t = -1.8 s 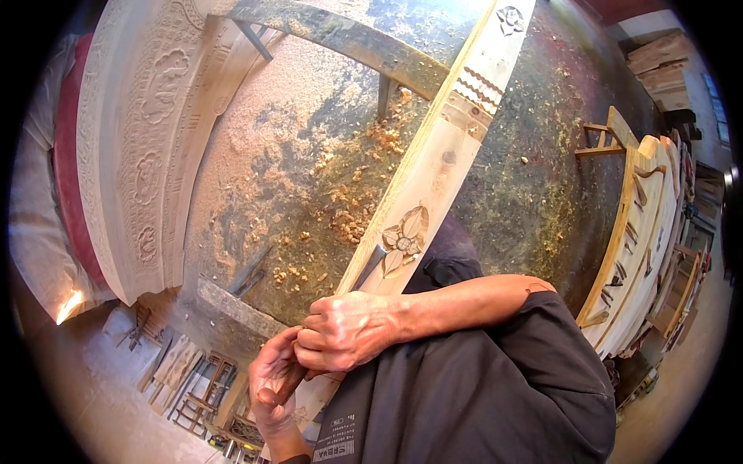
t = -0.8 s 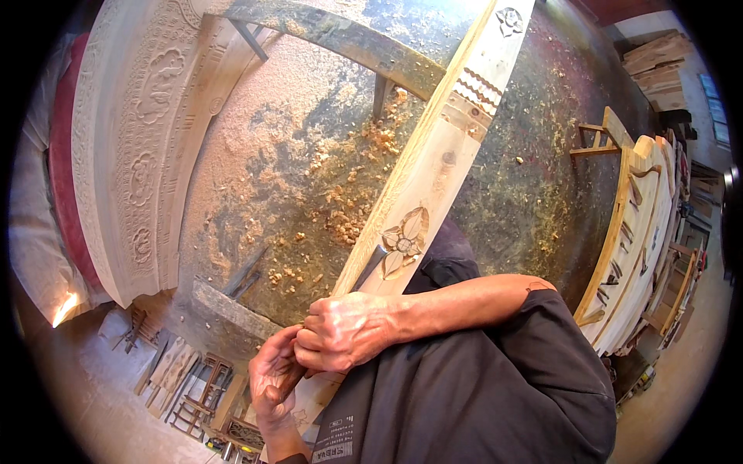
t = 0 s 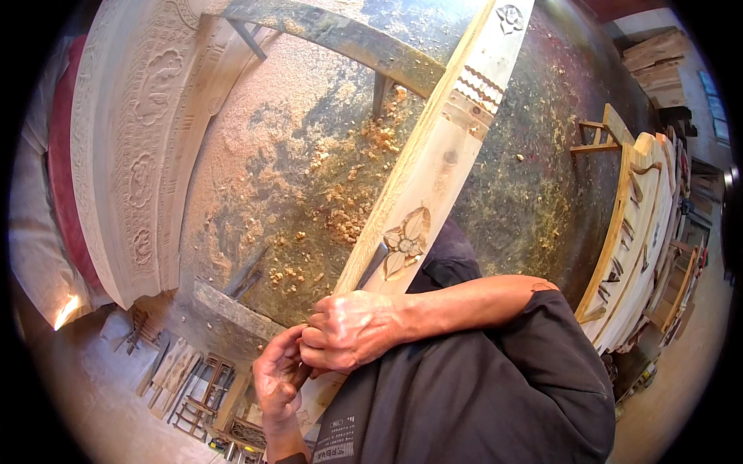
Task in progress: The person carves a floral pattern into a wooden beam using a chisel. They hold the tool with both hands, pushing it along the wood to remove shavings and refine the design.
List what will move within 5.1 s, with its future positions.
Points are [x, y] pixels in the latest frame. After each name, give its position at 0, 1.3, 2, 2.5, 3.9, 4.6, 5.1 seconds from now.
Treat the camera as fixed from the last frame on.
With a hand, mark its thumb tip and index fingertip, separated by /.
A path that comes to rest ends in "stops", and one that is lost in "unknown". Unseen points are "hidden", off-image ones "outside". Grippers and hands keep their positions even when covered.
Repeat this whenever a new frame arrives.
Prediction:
wood-handled steel chisel: [331, 322] [321, 317] [329, 322] [324, 322] [328, 316] [285, 303] [282, 283]
left hand: [284, 386]/[299, 322] [242, 376]/[269, 310] [249, 384]/[291, 330] [223, 379]/[266, 330] [261, 380]/[284, 322] [258, 376]/[270, 298] [332, 351]/[295, 263]
right hand: [323, 365]/[327, 346] [309, 349]/[312, 337] [318, 366]/[325, 348] [310, 357]/[311, 345] [320, 348]/[324, 336] [254, 331]/[239, 301] [250, 306]/[241, 280]

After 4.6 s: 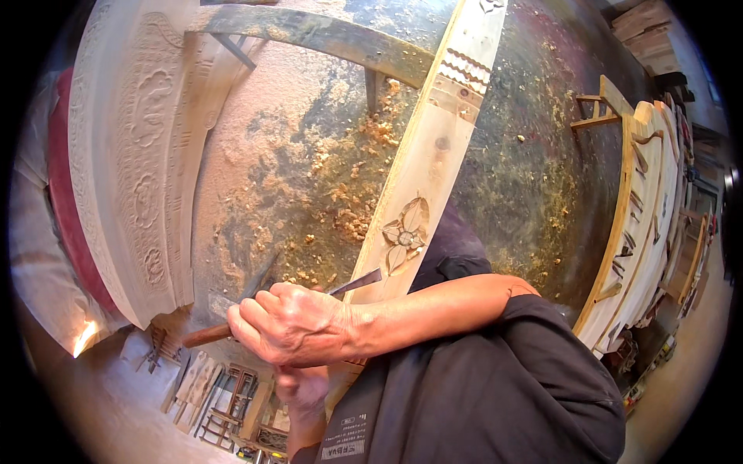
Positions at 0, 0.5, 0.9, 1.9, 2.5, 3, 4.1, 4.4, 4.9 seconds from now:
wood-handled steel chisel: [290, 307] [286, 288] [279, 278] [259, 226] [257, 228] [260, 226] [271, 207] [278, 203] [270, 215]
left hand: [269, 382]/[276, 304] [338, 352]/[297, 268] [333, 338]/[297, 275] [335, 250]/[350, 231] [354, 240]/[357, 234] [355, 240]/[357, 236] [358, 231]/[361, 230] [362, 226]/[364, 228] [353, 231]/[353, 225]
right hand: [263, 338]/[245, 310] [256, 314]/[244, 289] [243, 299]/[242, 278] [208, 226]/[225, 225] [176, 226]/[225, 243] [190, 216]/[229, 239] [205, 187]/[235, 215] [217, 177]/[242, 206] [192, 192]/[229, 225]

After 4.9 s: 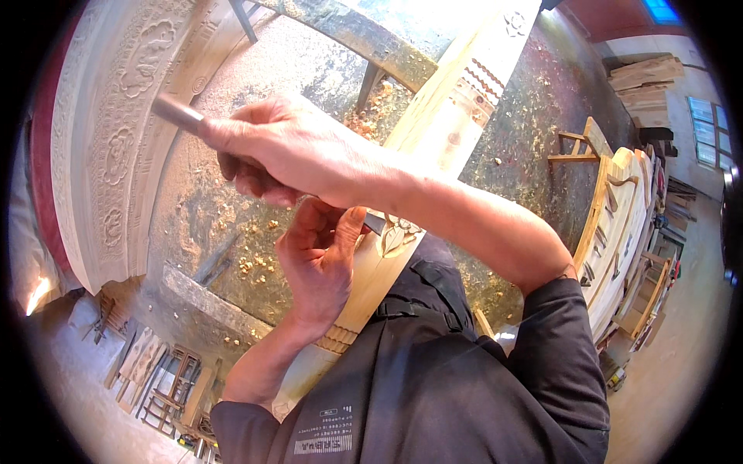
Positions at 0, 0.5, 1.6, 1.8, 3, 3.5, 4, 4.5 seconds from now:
wood-handled steel chisel: [276, 172] [299, 310] [298, 304] [298, 304] [297, 304] [298, 301] [310, 288] [298, 298]
left hand: [355, 206]/[354, 202] [204, 293]/[262, 276] [194, 386]/[260, 298] [194, 385]/[259, 298] [180, 400]/[252, 296] [189, 391]/[257, 297] [219, 364]/[266, 289] [180, 370]/[250, 299]
right hand: [203, 124]/[229, 174] [272, 351]/[249, 332] [276, 351]/[286, 332] [276, 350]/[286, 331] [279, 345]/[275, 326] [270, 347]/[285, 323] [281, 327]/[289, 311] [279, 333]/[282, 318]

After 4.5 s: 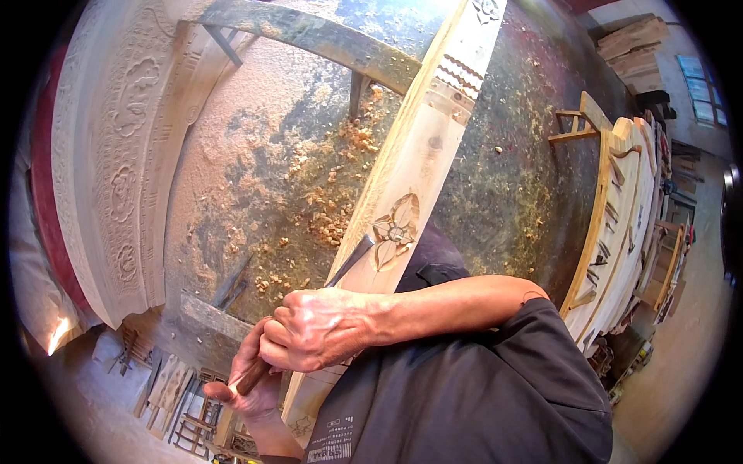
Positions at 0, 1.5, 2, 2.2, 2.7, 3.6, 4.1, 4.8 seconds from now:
wood-handled steel chisel: [304, 316] [326, 321] [317, 315] [322, 314] [339, 328] [557, 278] [454, 328] [476, 296]
left hand: [200, 392]/[261, 320] [255, 399]/[287, 323] [242, 391]/[280, 314] [255, 387]/[288, 313] [246, 387]/[290, 320] [411, 294]/[390, 237] [416, 310]/[407, 277] [423, 293]/[436, 246]
right hand: [288, 351]/[289, 337] [313, 357]/[317, 347] [304, 349]/[309, 340] [308, 357]/[317, 342] [324, 362]/[327, 351] [608, 333]/[557, 285] [486, 441]/[451, 368] [580, 357]/[503, 340]

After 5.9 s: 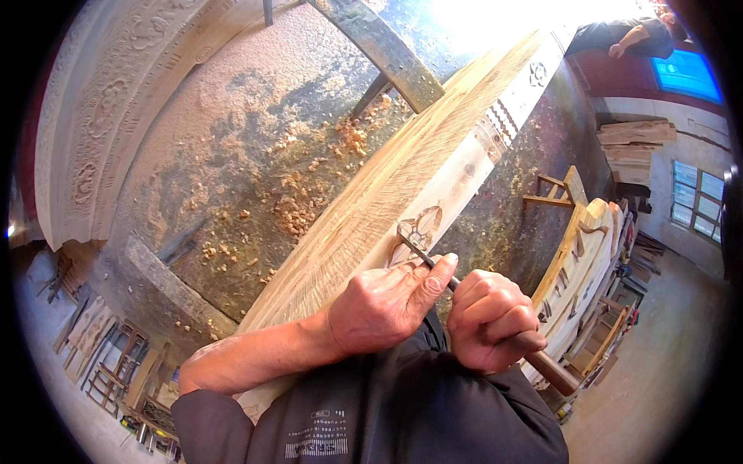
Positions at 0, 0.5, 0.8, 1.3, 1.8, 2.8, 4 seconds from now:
wood-handled steel chisel: [478, 304] [480, 310] [481, 318] [477, 304] [462, 340] [550, 258] [289, 277]
left hand: [421, 291]/[452, 252] [417, 294]/[443, 261] [427, 307]/[458, 269] [423, 297]/[449, 258] [395, 327]/[418, 300] [384, 346]/[380, 319] [337, 396]/[321, 247]
right hand: [547, 347]/[485, 336] [563, 335]/[495, 344] [564, 369]/[498, 358] [552, 347]/[487, 336] [547, 383]/[470, 372] [573, 261]/[549, 233] [234, 322]/[226, 292]

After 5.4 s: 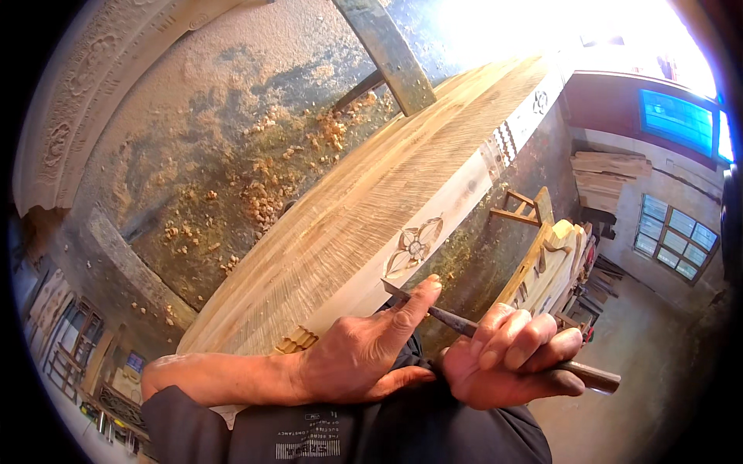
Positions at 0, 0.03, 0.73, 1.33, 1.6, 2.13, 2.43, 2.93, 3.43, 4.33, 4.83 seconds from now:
wood-handled steel chisel: [490, 338] [490, 339] [489, 325] [492, 312] [496, 293] [498, 304] [491, 323] [490, 317] [492, 334] [559, 320] [603, 197]
left hand: [425, 378]/[431, 283] [424, 377]/[434, 284] [421, 371]/[425, 275] [418, 370]/[424, 268] [420, 367]/[425, 261] [422, 364]/[432, 267] [423, 375]/[437, 284] [423, 369]/[436, 272] [423, 374]/[442, 286] [395, 324]/[400, 281] [402, 287]/[396, 274]
right hand: [581, 395]/[543, 362] [580, 399]/[541, 365] [594, 385]/[531, 362] [605, 369]/[530, 342] [619, 332]/[542, 311] [609, 327]/[543, 324] [602, 367]/[536, 358] [595, 372]/[524, 350] [586, 361]/[528, 369] [586, 338]/[551, 302] [631, 192]/[583, 209]

